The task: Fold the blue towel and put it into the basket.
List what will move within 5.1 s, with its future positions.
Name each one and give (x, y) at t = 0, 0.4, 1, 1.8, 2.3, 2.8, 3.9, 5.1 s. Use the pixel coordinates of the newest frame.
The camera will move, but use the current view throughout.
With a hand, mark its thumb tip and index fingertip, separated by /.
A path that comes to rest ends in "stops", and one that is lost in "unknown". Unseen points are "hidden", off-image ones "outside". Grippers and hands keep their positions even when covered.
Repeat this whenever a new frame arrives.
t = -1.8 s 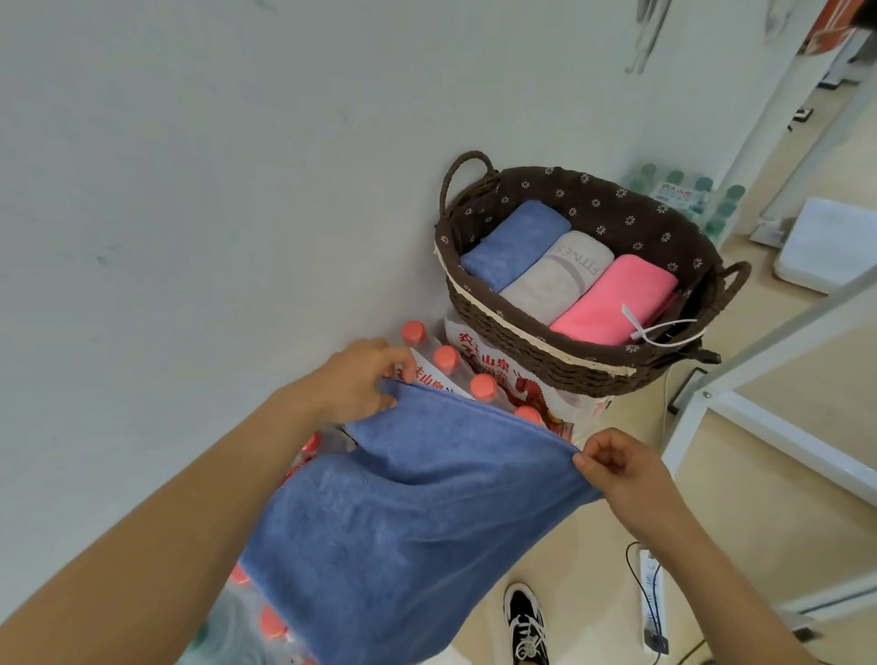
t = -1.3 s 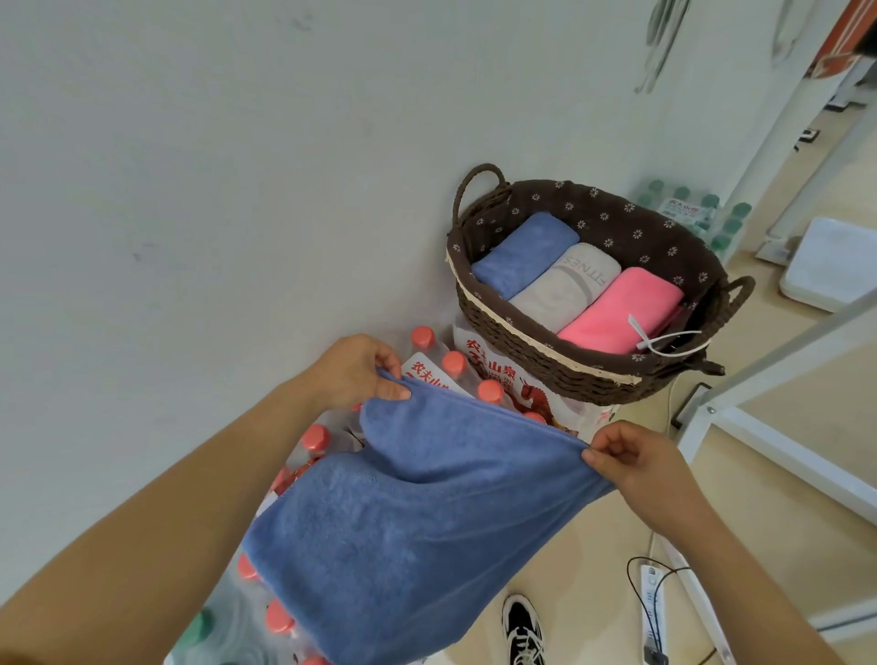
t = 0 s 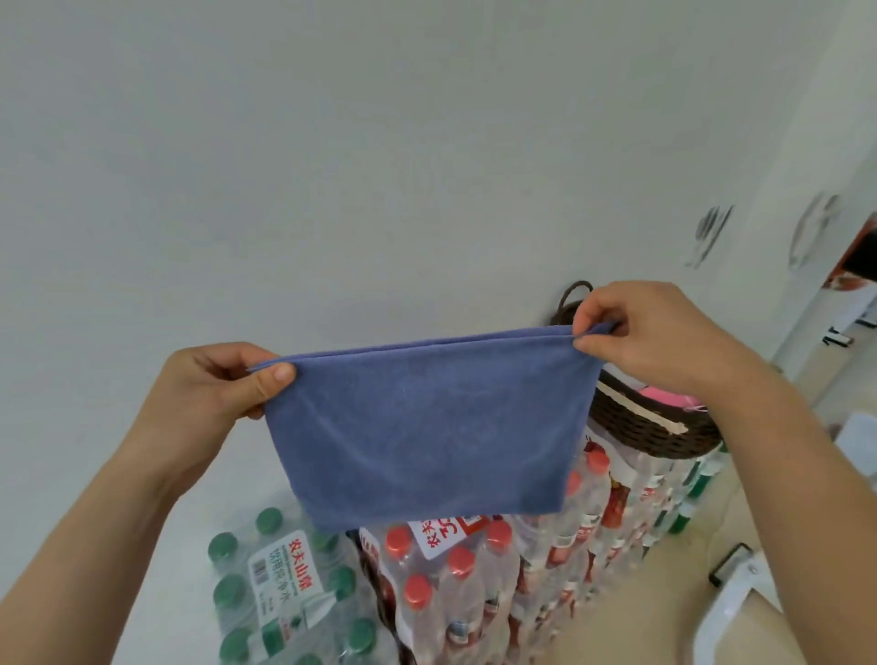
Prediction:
blue towel: (432, 428) (433, 440) (460, 432) (478, 486) (473, 497) (473, 492) (473, 455) (469, 490)
left hand: (291, 374)/(291, 374) (301, 379)/(285, 395) (367, 532)/(381, 509) (425, 581)/(427, 585) (353, 464)/(337, 461) (346, 457)/(343, 456) (346, 466)/(348, 450) (383, 504)/(372, 484)
right hand: (580, 342)/(574, 339) (568, 318)/(557, 318) (587, 438)/(578, 435) (638, 541)/(615, 529) (520, 402)/(517, 398) (489, 393)/(495, 392) (544, 388)/(538, 378) (510, 448)/(502, 417)

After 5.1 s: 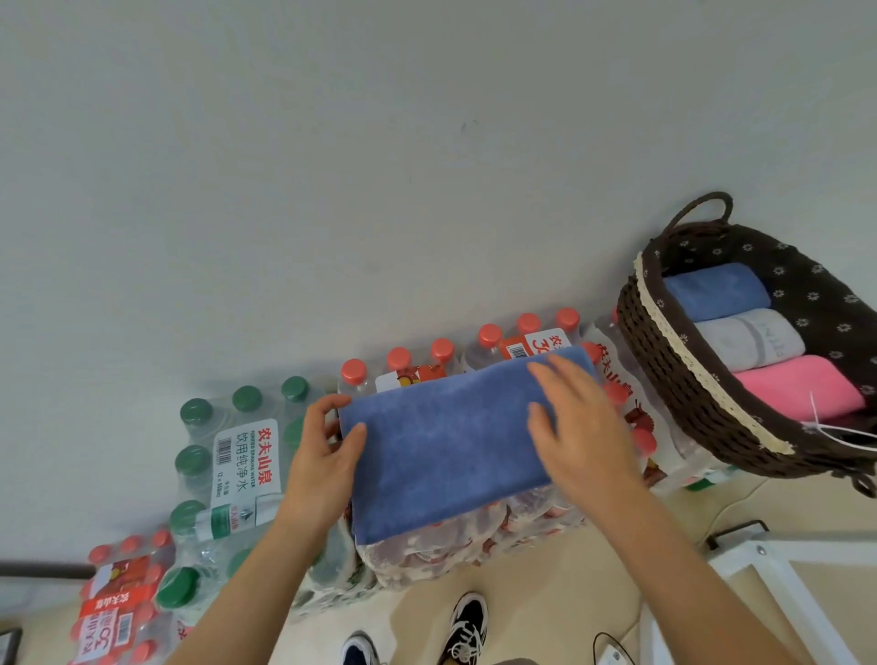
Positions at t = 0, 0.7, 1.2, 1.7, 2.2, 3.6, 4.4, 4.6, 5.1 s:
blue towel: (463, 441) (478, 436) (362, 450) (331, 448) (381, 440) (419, 487) (432, 490) (421, 485) (404, 339)
left hand: (362, 424)/(353, 398) (388, 458)/(395, 418) (250, 475)/(256, 412) (218, 449)/(233, 372) (383, 440)/(402, 362) (377, 460)/(360, 433) (422, 450)/(427, 394) (406, 425)/(416, 406) (353, 397)/(374, 366)
right hand: (531, 403)/(534, 361) (513, 388)/(540, 343) (344, 459)/(369, 412) (301, 452)/(321, 400) (402, 391)/(390, 380) (430, 415)/(437, 414) (439, 450)/(442, 404) (456, 445)/(456, 413) (452, 383)/(427, 348)

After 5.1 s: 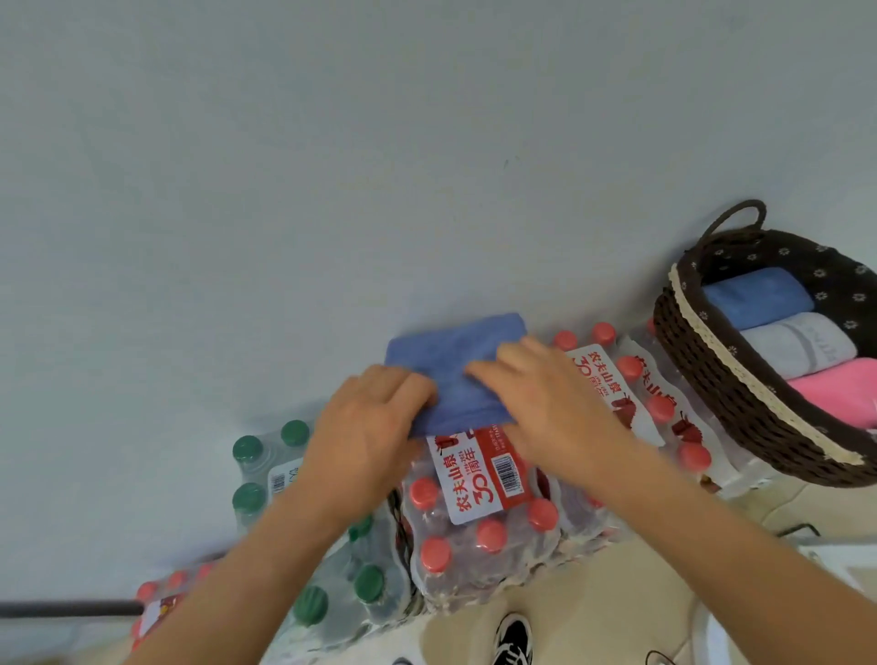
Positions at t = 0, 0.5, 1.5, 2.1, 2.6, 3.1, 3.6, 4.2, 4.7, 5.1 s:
blue towel: (456, 373) (460, 476) (458, 460) (466, 484) (461, 466) (463, 478) (454, 507) (783, 289) (794, 292) (805, 296)
left hand: (409, 433)/(428, 401) (440, 556)/(450, 498) (418, 434)/(401, 433) (422, 479)/(424, 444) (435, 519)/(433, 487) (430, 498)/(410, 436) (421, 532)/(409, 491) (723, 288)/(741, 255) (768, 285)/(760, 263) (754, 311)/(747, 303)
right hand: (504, 412)/(476, 379) (504, 519)/(480, 491) (491, 435)/(504, 431) (505, 473)/(484, 442) (513, 510)/(504, 472) (493, 483)/(539, 428) (513, 532)/(509, 468) (837, 310)/(859, 295) (835, 298)/(823, 322) (843, 292)/(868, 293)

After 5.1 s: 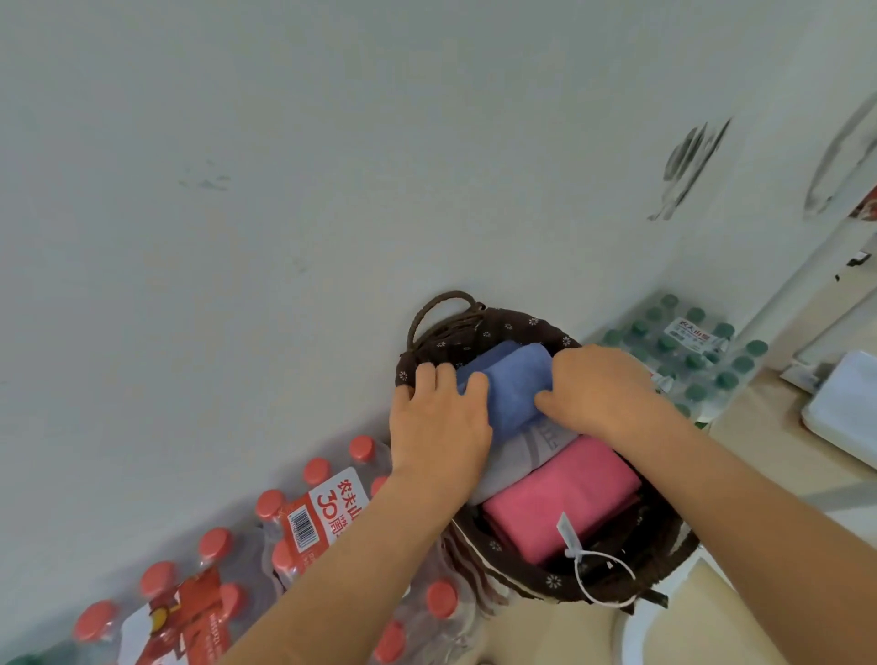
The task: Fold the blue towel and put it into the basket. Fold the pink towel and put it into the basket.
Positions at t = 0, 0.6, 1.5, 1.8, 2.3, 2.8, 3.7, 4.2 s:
blue towel: (510, 391) (502, 389) (521, 416) (557, 461) (559, 474) (569, 467) (528, 457) (528, 457)
left hand: (459, 423)/(462, 407) (508, 410)/(502, 361) (504, 436)/(484, 410) (538, 461)/(524, 439) (553, 482)/(562, 447) (544, 433)/(554, 416) (474, 521)/(504, 518) outside
right hand: (545, 378)/(563, 377) (509, 388)/(507, 357) (543, 394)/(528, 328) (564, 416)/(544, 358) (569, 445)/(571, 445) (586, 408)/(577, 398) (623, 493)/(599, 484) outside

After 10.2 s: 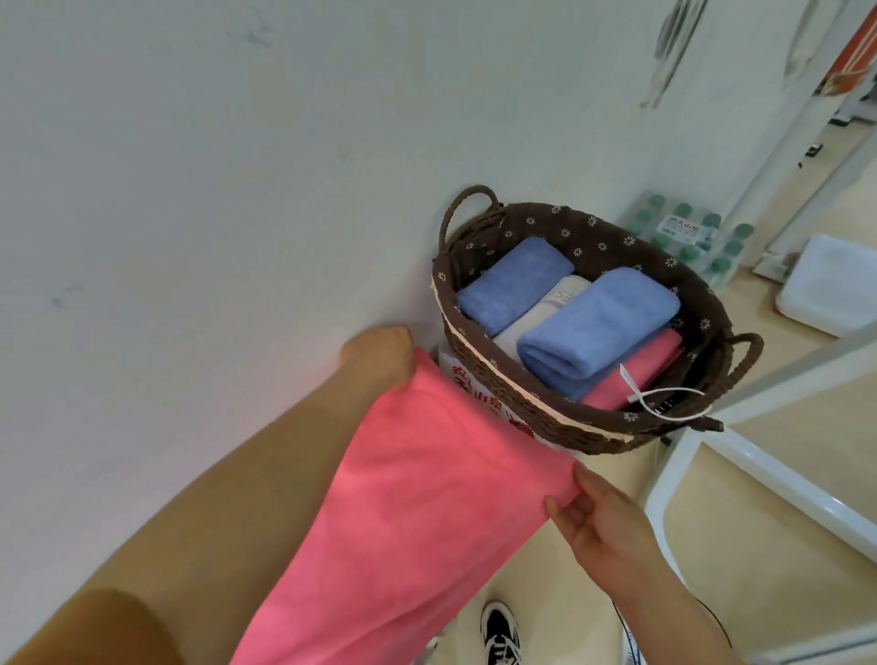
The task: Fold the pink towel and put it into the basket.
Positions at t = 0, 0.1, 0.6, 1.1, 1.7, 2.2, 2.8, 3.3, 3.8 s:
pink towel: (404, 528) (405, 527) (367, 562) (327, 620) outside outside outside outside outside
left hand: (405, 347)/(399, 346) (406, 343)/(397, 340) (361, 473)/(374, 453) outside outside outside outside outside outside
right hand: (569, 463)/(555, 462) (571, 462)/(557, 461) (570, 471)/(548, 482) outside outside outside outside outside outside

